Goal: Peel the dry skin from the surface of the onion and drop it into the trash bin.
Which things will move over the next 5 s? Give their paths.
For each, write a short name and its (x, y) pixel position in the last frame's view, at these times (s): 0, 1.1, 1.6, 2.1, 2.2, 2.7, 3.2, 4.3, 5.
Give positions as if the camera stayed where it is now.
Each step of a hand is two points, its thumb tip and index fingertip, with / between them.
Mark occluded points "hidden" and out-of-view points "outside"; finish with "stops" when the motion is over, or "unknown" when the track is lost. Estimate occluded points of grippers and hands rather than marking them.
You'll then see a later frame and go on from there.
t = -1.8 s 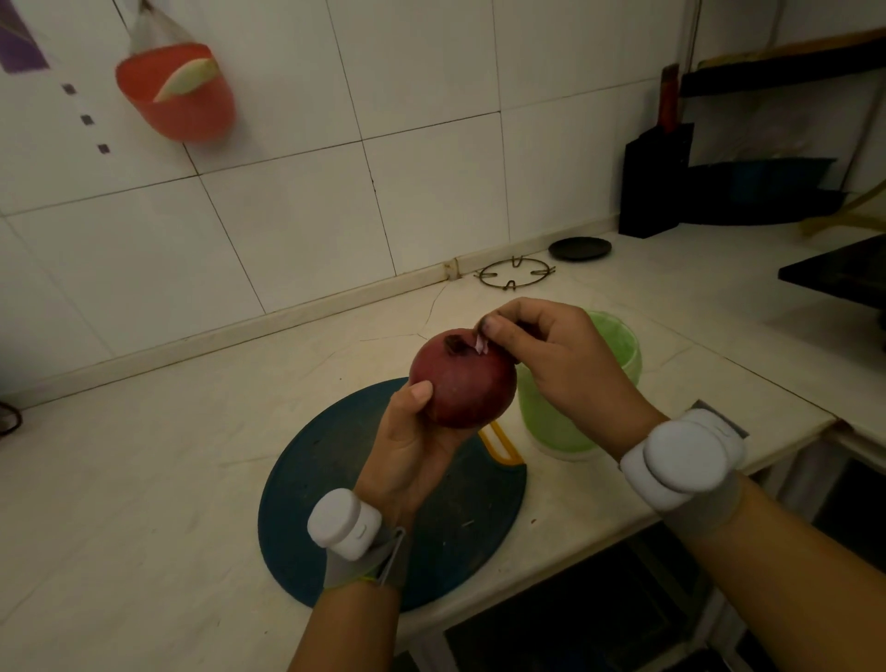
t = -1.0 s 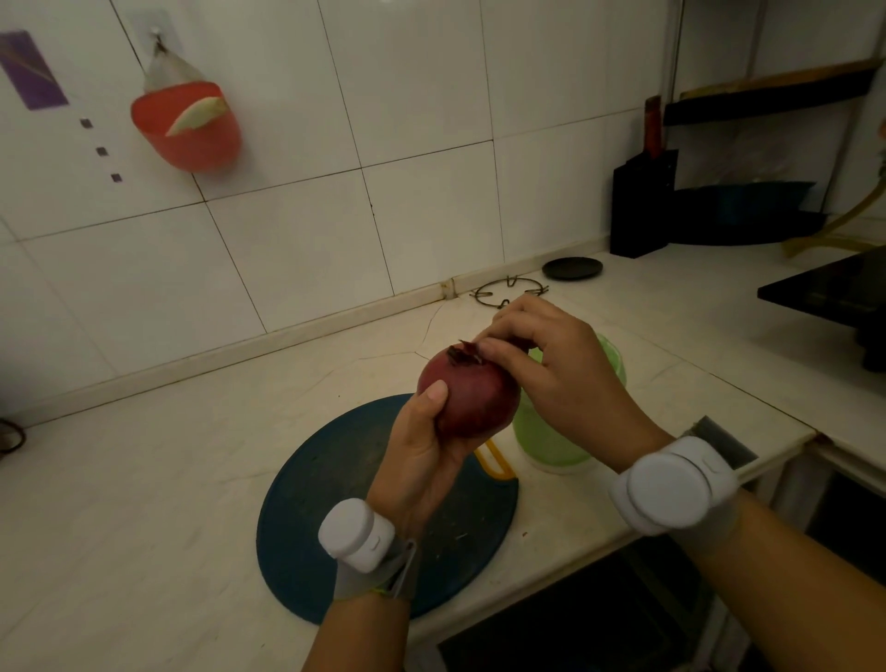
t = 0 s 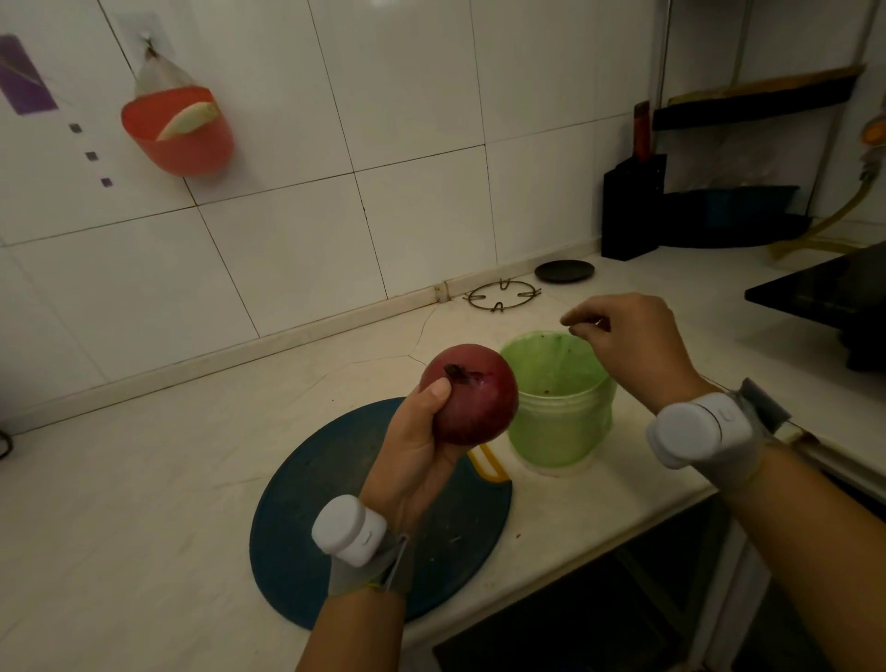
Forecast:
red onion: (469, 394) (468, 402) (478, 412) (464, 411) (463, 410) (457, 422) (440, 449) (446, 459) (436, 462)
small onion skin scrap: hidden hidden (491, 361) (555, 339) (560, 346) hidden hidden hidden hidden
left hand: (465, 383)/(475, 357) (484, 405)/(473, 374) (481, 418)/(484, 376) (472, 422)/(475, 382) (470, 424)/(475, 384) (453, 429)/(460, 393) (430, 431)/(439, 419) (436, 436)/(450, 429) (414, 431)/(442, 432)
right hand: (575, 320)/(562, 315) (482, 351)/(485, 357) (495, 344)/(495, 350) (568, 318)/(566, 322) (572, 323)/(572, 335) (483, 379)/(463, 353) (457, 438)/(439, 420) (457, 432)/(447, 419) (443, 499)/(426, 440)

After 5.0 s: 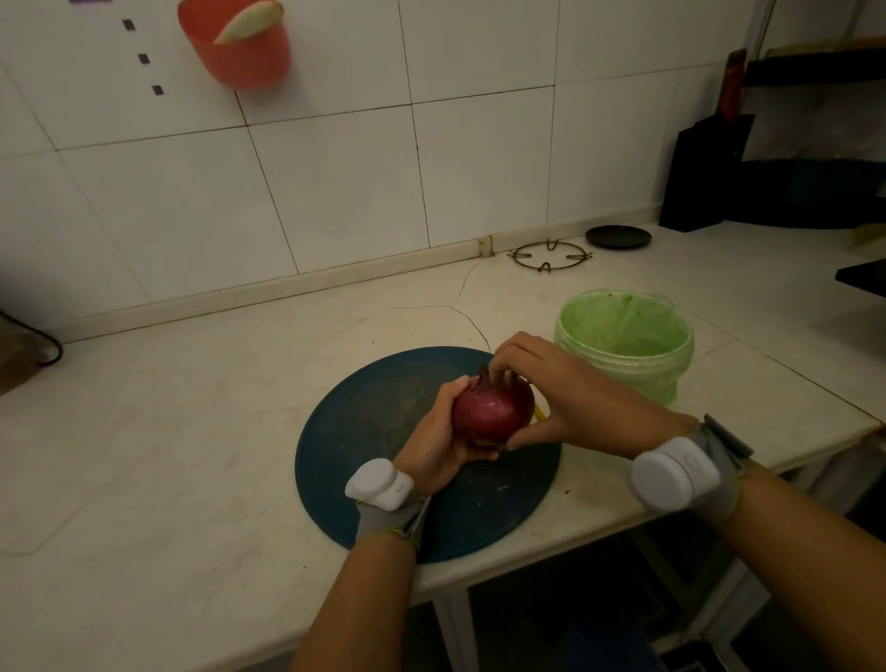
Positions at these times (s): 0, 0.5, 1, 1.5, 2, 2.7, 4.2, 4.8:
red onion: (493, 410) (492, 411) (488, 408) (492, 409) (491, 397) (483, 389) (486, 394) (475, 388)
left hand: (472, 377)/(497, 382) (470, 378)/(499, 385) (470, 378)/(498, 393) (474, 379)/(495, 378) (472, 377)/(487, 353) (488, 397)/(483, 347) (497, 410)/(487, 351) (486, 405)/(475, 345)
right hand: (501, 446)/(489, 386) (501, 446)/(501, 395) (497, 442)/(509, 403) (502, 442)/(508, 406) (514, 427)/(534, 412) (497, 407)/(524, 372) (526, 389)/(532, 386) (503, 382)/(511, 373)

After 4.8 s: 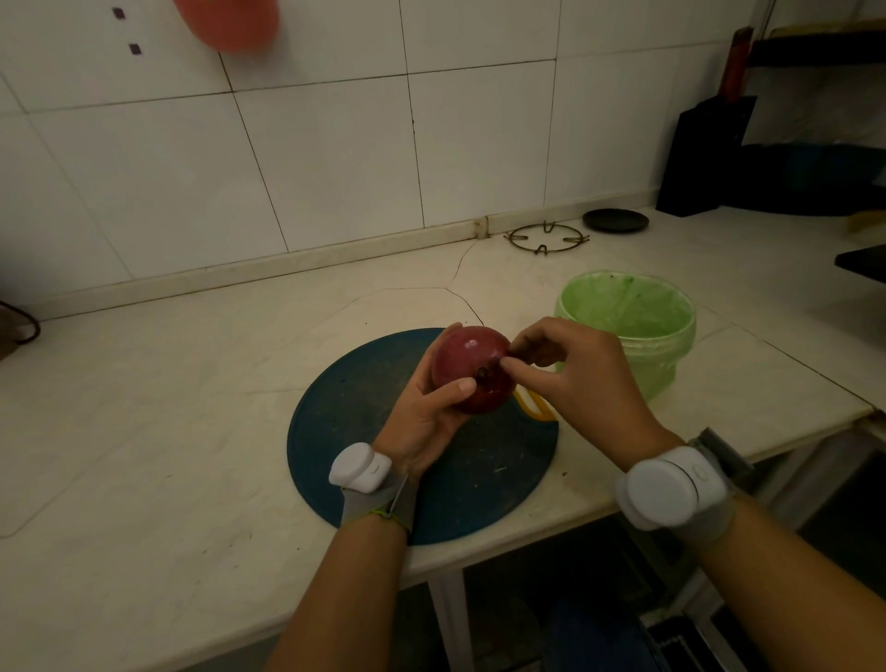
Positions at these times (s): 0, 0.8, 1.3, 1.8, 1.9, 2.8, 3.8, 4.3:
red onion: (475, 369) (481, 376) (474, 369) (469, 368) (468, 366) (485, 373) (501, 402) (500, 396)
left hand: (487, 386)/(475, 325) (497, 394)/(486, 333) (486, 385)/(475, 325) (480, 385)/(470, 323) (476, 382)/(466, 322) (480, 381)/(489, 348) (487, 378)/(505, 369) (490, 379)/(505, 366)
right hand: (504, 362)/(511, 353) (518, 373)/(523, 369) (513, 360)/(516, 353) (505, 346)/(512, 352) (512, 341)/(519, 347) (531, 312)/(524, 300) (504, 375)/(486, 372) (498, 362)/(491, 354)

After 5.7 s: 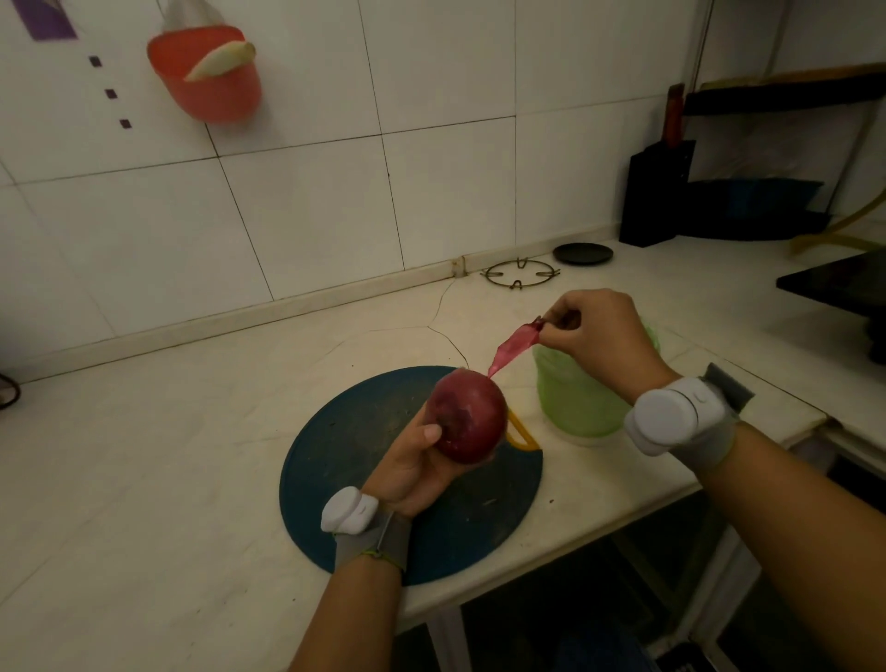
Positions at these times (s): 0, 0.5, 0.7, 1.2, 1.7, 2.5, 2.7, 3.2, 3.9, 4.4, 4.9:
red onion: (467, 414) (446, 400) (451, 404) (457, 408) (463, 414) (455, 405) (457, 405) (462, 411) (482, 439) (485, 456) (445, 397)
strip of onion skin: (515, 345) (584, 313) hidden hidden hidden hidden hidden hidden hidden hidden hidden
oval piece of onion skin: hidden hidden hidden hidden hidden hidden hidden hidden (489, 378) (488, 332) (605, 362)
left hand: (456, 437)/(473, 382) (439, 424)/(447, 370) (457, 430)/(449, 362) (468, 433)/(456, 364) (474, 440)/(464, 368) (465, 421)/(456, 364) (465, 423)/(456, 366) (473, 428)/(465, 369) (475, 456)/(494, 401) (480, 463)/(515, 414) (446, 416)/(448, 376)
right hand: (535, 328)/(538, 318) (613, 281)/(608, 279) (605, 285)/(604, 291) (467, 406)/(453, 356) (482, 404)/(480, 389) (469, 391)/(474, 382) (470, 388)/(476, 387) (480, 372)/(483, 373) (497, 348)/(496, 351) (513, 300)/(513, 300) (622, 288)/(606, 293)

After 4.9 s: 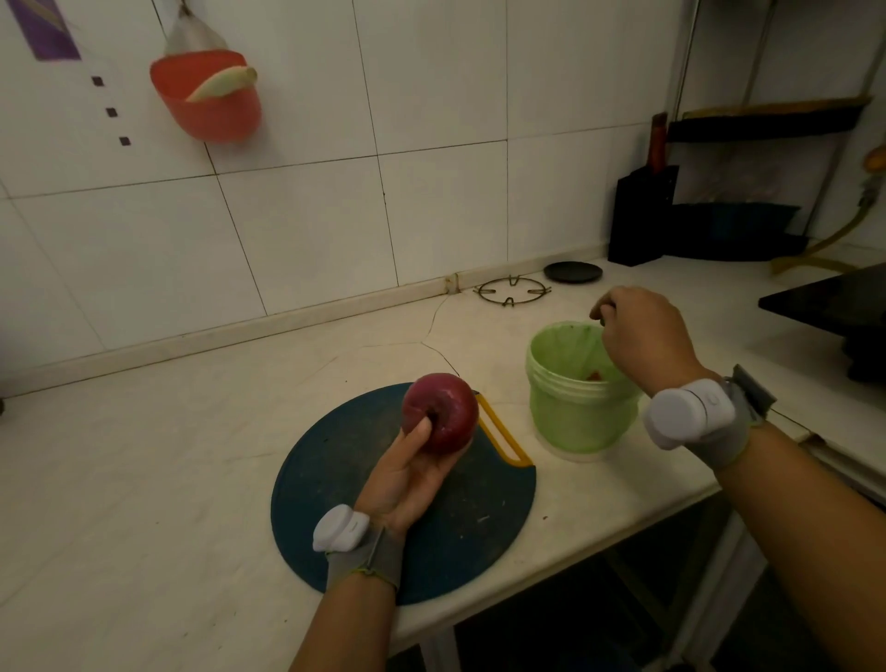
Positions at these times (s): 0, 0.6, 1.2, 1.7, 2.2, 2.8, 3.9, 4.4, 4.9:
red onion: (440, 413) (441, 416) (446, 420) (450, 421) (448, 419) (452, 421) (455, 438) stops
left hand: (442, 432)/(442, 392) (455, 440)/(446, 389) (462, 444)/(454, 390) (461, 446)/(456, 393) (457, 444)/(454, 393) (463, 443)/(457, 393) (421, 420)/(469, 410) (425, 406)/(467, 413) (419, 406)/(462, 414)
right hand: (612, 308)/(597, 312) (447, 408)/(448, 367) (472, 408)/(455, 382) (461, 414)/(460, 374) (463, 407)/(459, 373) (480, 410)/(458, 383) (475, 470)/(482, 418) (480, 468)/(495, 438) (477, 465)/(495, 437)

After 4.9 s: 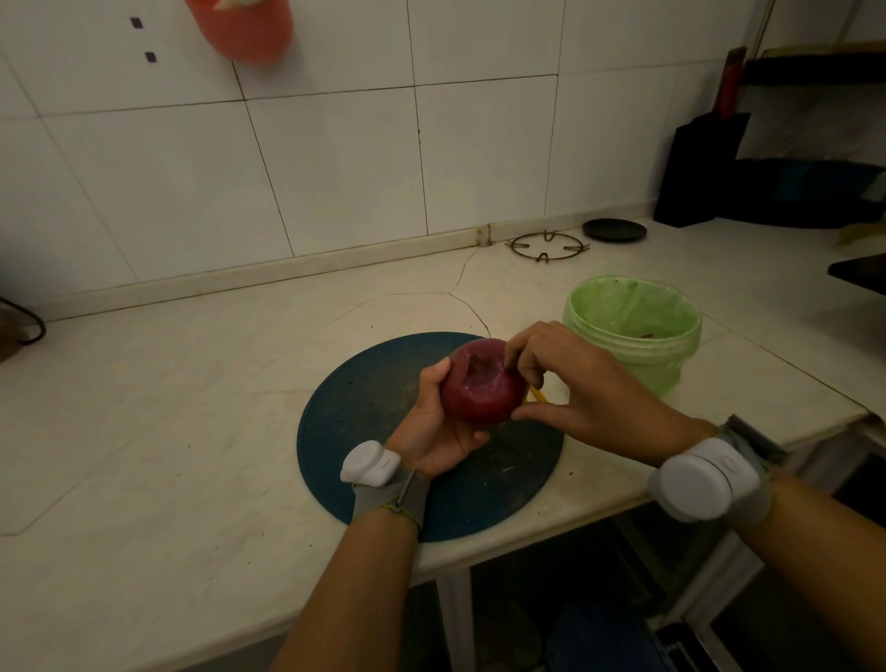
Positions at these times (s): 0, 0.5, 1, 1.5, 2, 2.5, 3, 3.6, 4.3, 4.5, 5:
red onion: (485, 382) (495, 395) (483, 388) (471, 377) (439, 362) (452, 357) (457, 361) (454, 355) (483, 370) stops
thin strip of onion skin: hidden hidden hidden hidden (494, 377) (501, 349) (500, 365) (597, 304) hidden hidden hidden
left hand: (451, 351)/(494, 364) (466, 360)/(506, 366) (458, 356)/(501, 367) (454, 356)/(498, 360) (413, 358)/(469, 348) (423, 354)/(463, 347) (424, 353)/(461, 351) (428, 342)/(465, 345) (483, 404)/(490, 341) (498, 410)/(489, 331) (502, 405)/(488, 333)
right hand: (510, 414)/(533, 386) (517, 382)/(500, 359) (501, 368)/(496, 364) (512, 363)/(506, 360) (508, 406)/(508, 408) (523, 337)/(520, 341) (503, 360)/(501, 366) (601, 300)/(613, 297) (561, 304)/(567, 284) (506, 389)/(512, 340) (509, 392)/(515, 371)

